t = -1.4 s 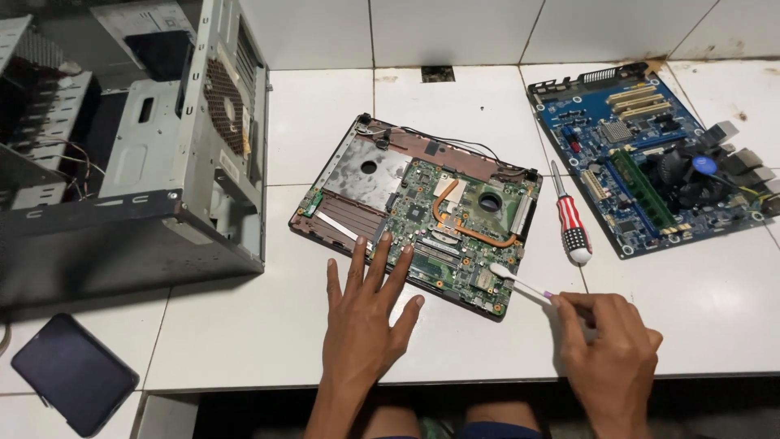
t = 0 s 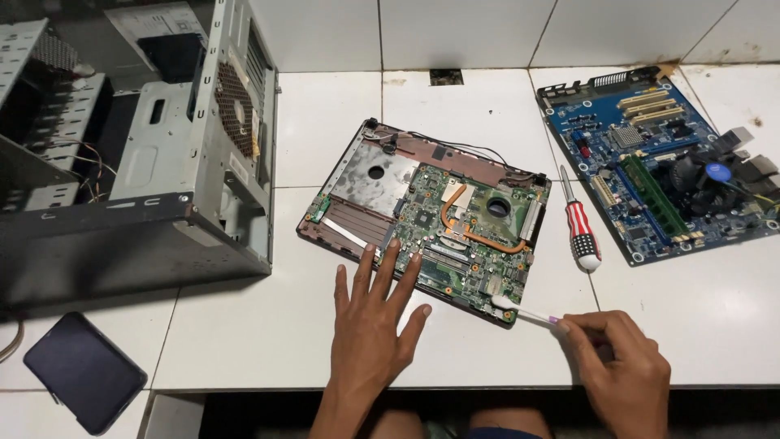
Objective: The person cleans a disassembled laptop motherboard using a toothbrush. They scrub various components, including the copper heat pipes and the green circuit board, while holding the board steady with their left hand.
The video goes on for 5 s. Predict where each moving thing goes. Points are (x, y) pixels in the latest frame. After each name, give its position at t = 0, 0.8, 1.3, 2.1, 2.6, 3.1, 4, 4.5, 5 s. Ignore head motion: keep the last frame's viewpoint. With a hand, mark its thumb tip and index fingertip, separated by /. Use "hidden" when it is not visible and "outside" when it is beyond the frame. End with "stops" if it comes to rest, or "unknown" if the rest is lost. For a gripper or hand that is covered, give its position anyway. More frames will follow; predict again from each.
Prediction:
open laptop base with green motherboard: (424, 221) (423, 254) stops
white and purple toothbrush: (551, 321) (570, 331) (573, 324) (618, 304) stops
screwdriver with stars-and-stripes handle: (578, 221) (578, 221) (578, 221) (578, 221) (631, 228) (597, 265) (576, 265) (570, 260) (625, 238)
left hand: (428, 307)/(418, 256) (444, 331)/(424, 279) stops
right hand: (561, 326)/(570, 325) (592, 333)/(591, 332) (592, 329)/(594, 330) (630, 309)/(635, 309) (680, 220)/(679, 208) (627, 248)/(631, 227) (577, 256)/(590, 221) (597, 255)/(583, 202) (637, 251)/(686, 250)

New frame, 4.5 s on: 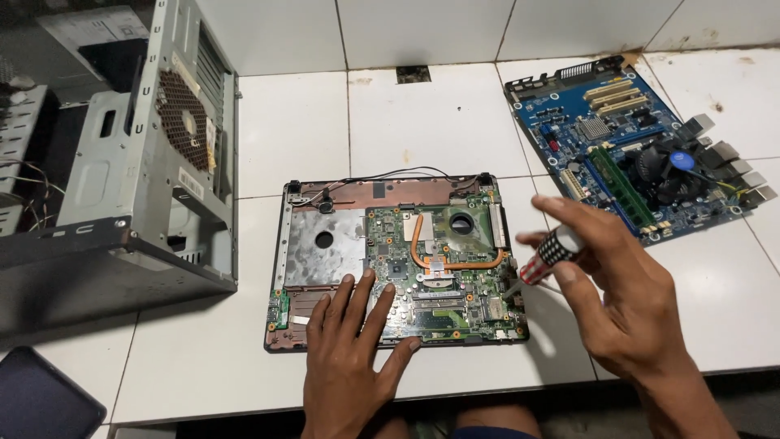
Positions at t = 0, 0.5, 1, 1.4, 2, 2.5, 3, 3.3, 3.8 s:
white and purple toothbrush: (590, 304) (590, 304) (585, 305) (596, 337) (504, 354) (483, 363) (491, 359) (492, 367) (489, 365)
screwdriver with stars-and-stripes handle: (539, 265) (597, 234) (568, 245) stops
left hand: (418, 337)/(393, 289) (418, 340)/(392, 290) (422, 341)/(394, 289) (446, 351)/(425, 283) (453, 342)/(428, 276) stops
right hand: (562, 261)/(546, 207) (608, 248)/(656, 246) (573, 320)/(576, 300) (589, 339)/(586, 323) (508, 401)/(504, 343) (478, 393)/(470, 351) (497, 378)/(478, 346) (499, 394)/(480, 359) (494, 381)/(477, 346)

